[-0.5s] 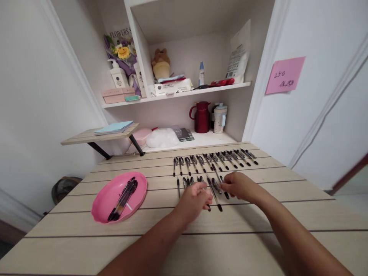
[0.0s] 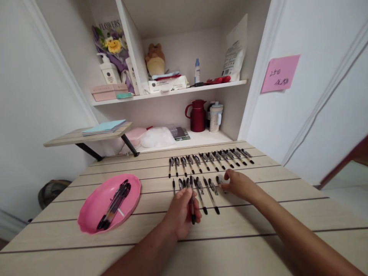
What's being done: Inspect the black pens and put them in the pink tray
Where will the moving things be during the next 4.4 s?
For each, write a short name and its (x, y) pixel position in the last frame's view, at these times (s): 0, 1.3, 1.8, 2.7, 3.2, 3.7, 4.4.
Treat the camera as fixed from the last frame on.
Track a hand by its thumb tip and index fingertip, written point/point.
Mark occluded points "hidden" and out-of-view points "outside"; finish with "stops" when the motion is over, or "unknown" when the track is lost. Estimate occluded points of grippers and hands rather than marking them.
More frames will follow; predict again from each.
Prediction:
black pen with clear barrel: (192, 201) (204, 198) stops
black pen cap: hidden hidden hidden hidden hidden (220, 184) (225, 164)
left hand: (192, 186)/(195, 195) (204, 199)/(204, 207) (205, 198)/(206, 205) (205, 199)/(206, 207) (205, 199)/(206, 207) (203, 197)/(205, 205) (204, 200)/(206, 207)
right hand: (222, 184)/(226, 180) (209, 180)/(212, 185) (212, 182)/(209, 182) (213, 185)/(211, 183) (214, 182)/(210, 181) (218, 172)/(213, 172) (225, 167)/(223, 166)

